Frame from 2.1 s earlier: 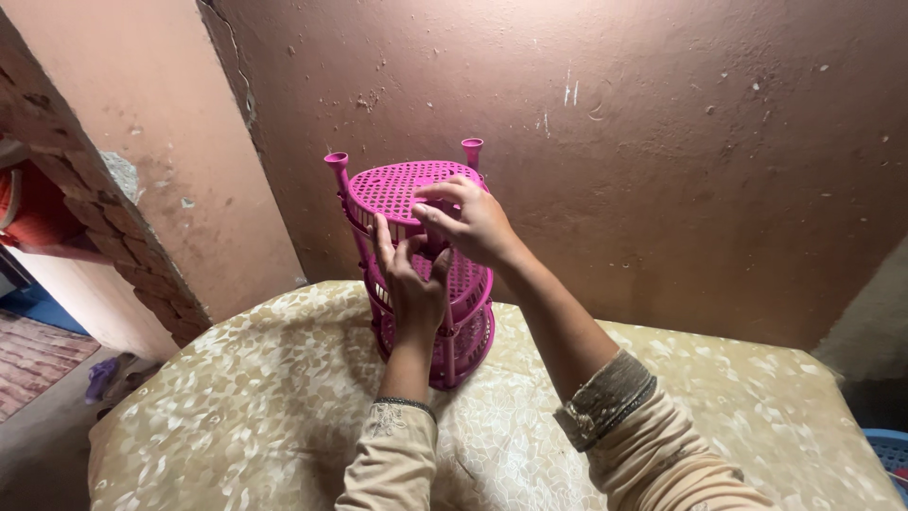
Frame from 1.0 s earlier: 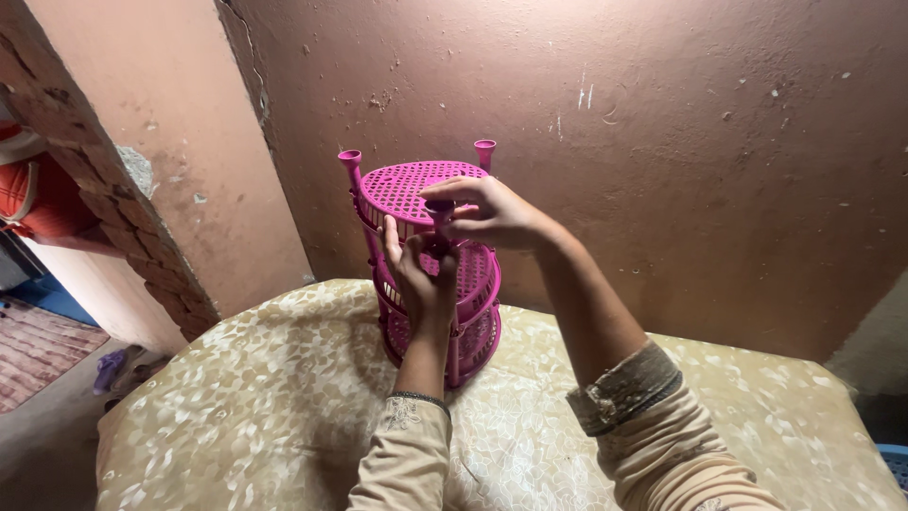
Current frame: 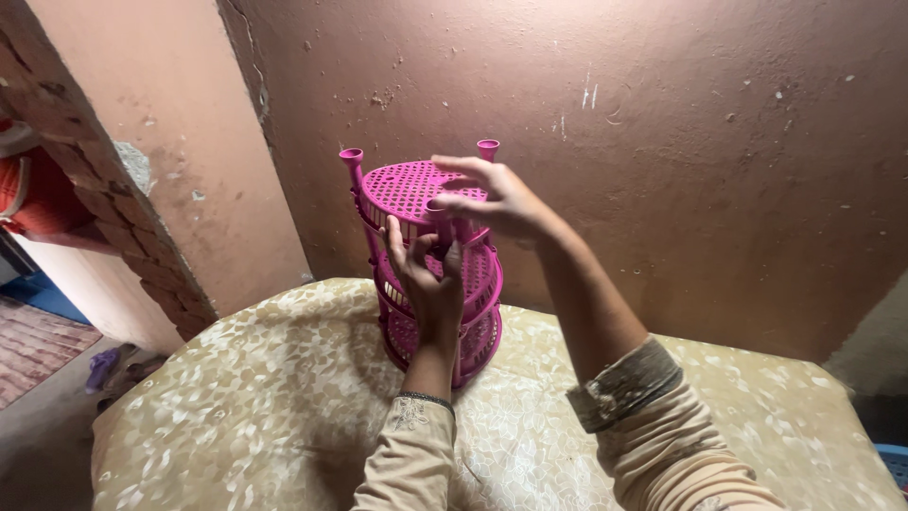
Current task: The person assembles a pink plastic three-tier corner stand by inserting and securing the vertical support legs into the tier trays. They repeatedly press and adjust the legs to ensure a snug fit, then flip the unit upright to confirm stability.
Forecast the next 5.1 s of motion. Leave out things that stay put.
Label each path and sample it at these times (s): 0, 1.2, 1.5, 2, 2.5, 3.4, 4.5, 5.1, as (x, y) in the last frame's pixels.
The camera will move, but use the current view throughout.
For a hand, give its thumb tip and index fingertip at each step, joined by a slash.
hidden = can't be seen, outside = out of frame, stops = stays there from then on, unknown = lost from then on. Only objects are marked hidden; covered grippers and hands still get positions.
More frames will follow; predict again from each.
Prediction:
pink plastic three-tier corner stand: (457, 275) (459, 273) (457, 273) (457, 275) (457, 273) (459, 275) (436, 272) (454, 282)
pink flared plastic leg: (441, 217) (442, 217) (444, 213) (447, 217) (445, 216) (450, 216) (507, 190) (510, 243)
left hand: (456, 240)/(442, 239) (459, 241)/(444, 240) (455, 237)/(440, 239) (457, 240)/(443, 242) (459, 241)/(442, 242) (455, 239)/(439, 238) (450, 262)/(422, 249) (444, 270)/(445, 271)
right hand: (435, 211)/(431, 172) (430, 205)/(429, 173) (430, 218)/(427, 193) (435, 224)/(428, 195) (443, 224)/(423, 187) (438, 211)/(450, 199) (525, 180)/(508, 190) (523, 220)/(514, 234)

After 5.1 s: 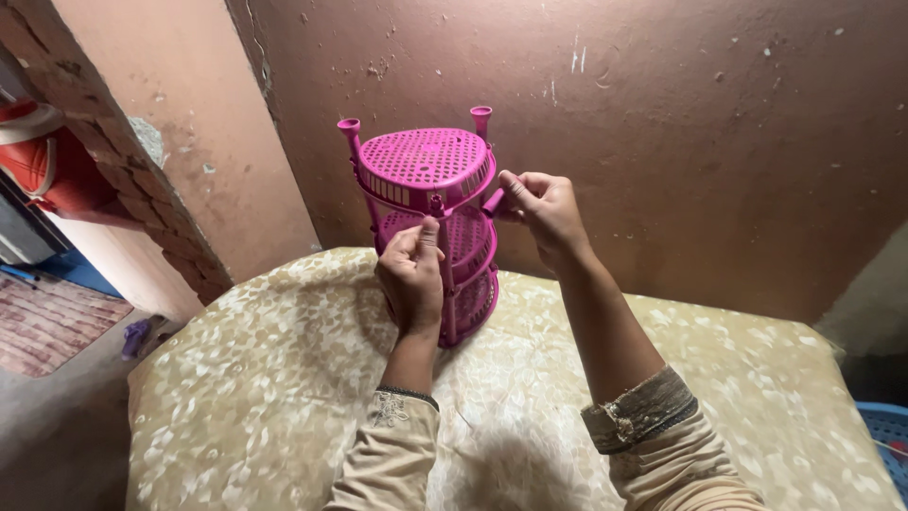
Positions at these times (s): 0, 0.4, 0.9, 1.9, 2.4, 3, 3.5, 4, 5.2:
pink plastic three-tier corner stand: (443, 238) (441, 238) (441, 238) (433, 235) (436, 238) (436, 241) (434, 241) (433, 231) (425, 230)
pink flared plastic leg: (495, 200) (530, 230) (524, 250) (443, 166) (439, 176) stops
left hand: (432, 227)/(434, 229) (472, 269)/(468, 283) (484, 282)/(473, 280) (465, 221)/(423, 145) (471, 214)/(423, 161) (463, 202)/(426, 165) (467, 216)/(422, 161) (452, 223)/(394, 162) (442, 281)/(437, 274)
right hand: (506, 177)/(499, 191) (511, 237)/(521, 220) (513, 261)/(501, 227) (446, 169)/(447, 142) (441, 184)/(447, 140) (434, 182)/(432, 139) (431, 193)/(445, 152) (479, 188)/(483, 180) (441, 263)/(450, 265)

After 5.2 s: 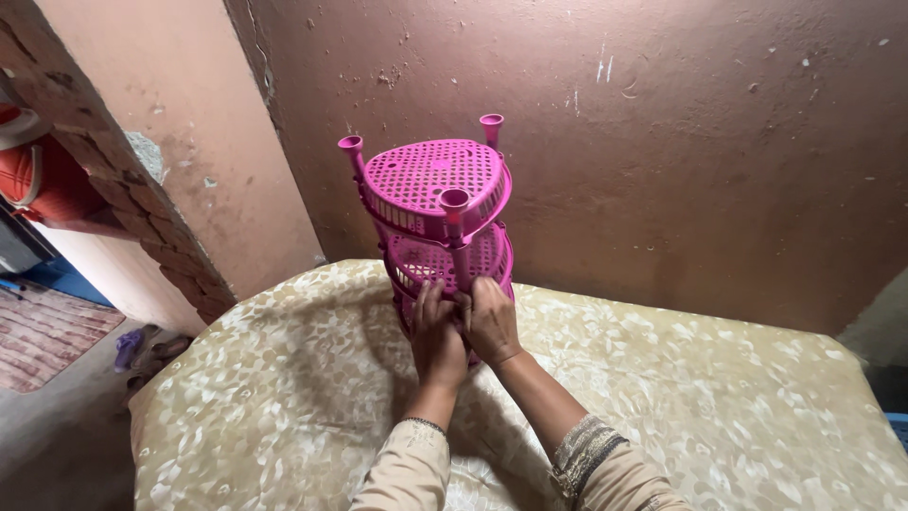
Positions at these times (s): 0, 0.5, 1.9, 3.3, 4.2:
pink plastic three-tier corner stand: (443, 255) (447, 252) (456, 267) (461, 270) (465, 264)
left hand: (463, 310)/(457, 302) (460, 309)/(457, 303) (489, 248)/(437, 208) (452, 232)/(439, 211) (466, 236)/(430, 206)
right hand: (462, 292)/(472, 293) (462, 287)/(471, 293) (450, 223)/(430, 203) (447, 207)/(435, 190) (450, 205)/(456, 199)

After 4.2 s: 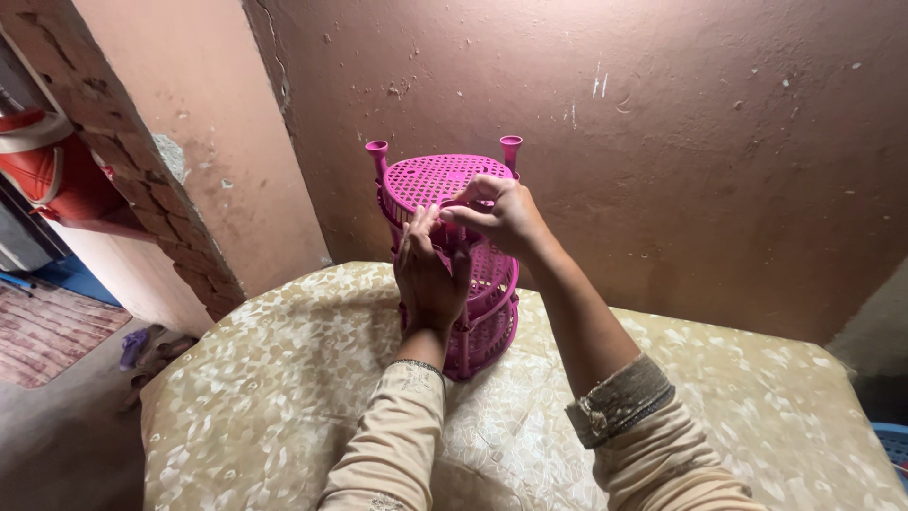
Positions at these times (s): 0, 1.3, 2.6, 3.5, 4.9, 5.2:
left hand: (462, 241)/(430, 212) (477, 250)/(432, 211) (464, 237)/(435, 225) (463, 234)/(433, 221) (433, 233)/(425, 220) (442, 232)/(426, 217)
right hand: (448, 212)/(454, 206) (364, 193)/(373, 120) (454, 194)/(435, 168) (462, 183)/(442, 170) (453, 218)/(442, 162) (453, 205)/(447, 155)

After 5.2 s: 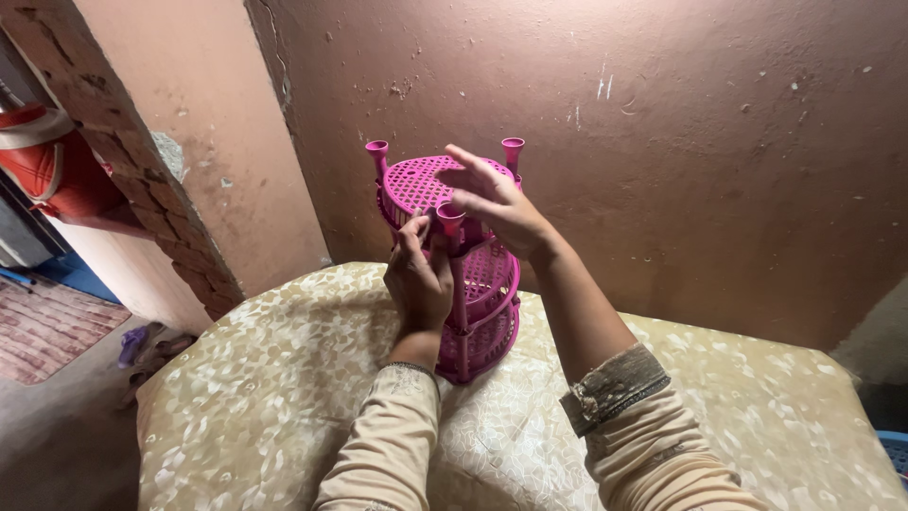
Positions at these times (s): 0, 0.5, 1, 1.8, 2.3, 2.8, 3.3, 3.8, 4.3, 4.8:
left hand: (441, 231)/(425, 215) (449, 232)/(424, 217) (459, 235)/(421, 211) (454, 234)/(422, 210) (468, 238)/(426, 213) (450, 236)/(422, 213) (455, 237)/(424, 212) stops
right hand: (452, 204)/(448, 153) (449, 219)/(443, 164) (457, 203)/(447, 154) (450, 217)/(437, 197) (459, 209)/(440, 165) (445, 213)/(434, 174) (452, 218)/(438, 171) (458, 200)/(447, 154) (436, 223)/(431, 168) (450, 212)/(435, 192)

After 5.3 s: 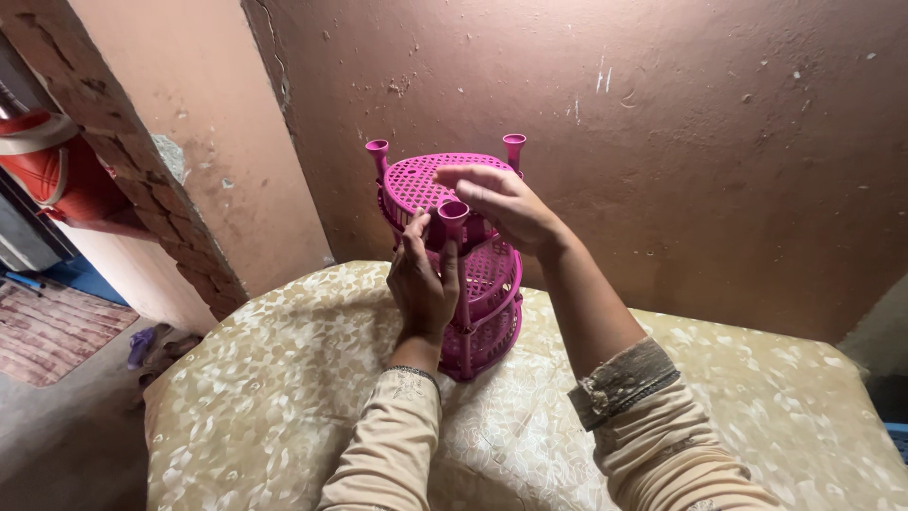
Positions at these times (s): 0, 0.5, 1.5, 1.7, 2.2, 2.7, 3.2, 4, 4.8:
pink plastic three-tier corner stand: (463, 265) (463, 266) (448, 270) (449, 278) (442, 294) (421, 254) (405, 278) (420, 277) (414, 276)
pink flared plastic leg: (454, 219) (453, 218) (448, 221) (444, 209) (389, 240) (375, 247) (406, 323) (398, 356) (392, 360)
left hand: (449, 237)/(424, 215) (478, 242)/(424, 213) (460, 311)/(396, 266) (447, 291)/(394, 259) (377, 222)/(388, 223) (371, 203)/(383, 185) (430, 284)/(438, 236) (432, 327)/(450, 280) (358, 286)/(348, 287)
right hand: (460, 189)/(440, 170) (445, 218)/(434, 171) (478, 209)/(478, 195) (474, 206)/(476, 186) (444, 303)/(447, 232) (496, 247)/(498, 209) (504, 253)/(504, 229) (461, 298)/(461, 270) (472, 244)/(475, 239)

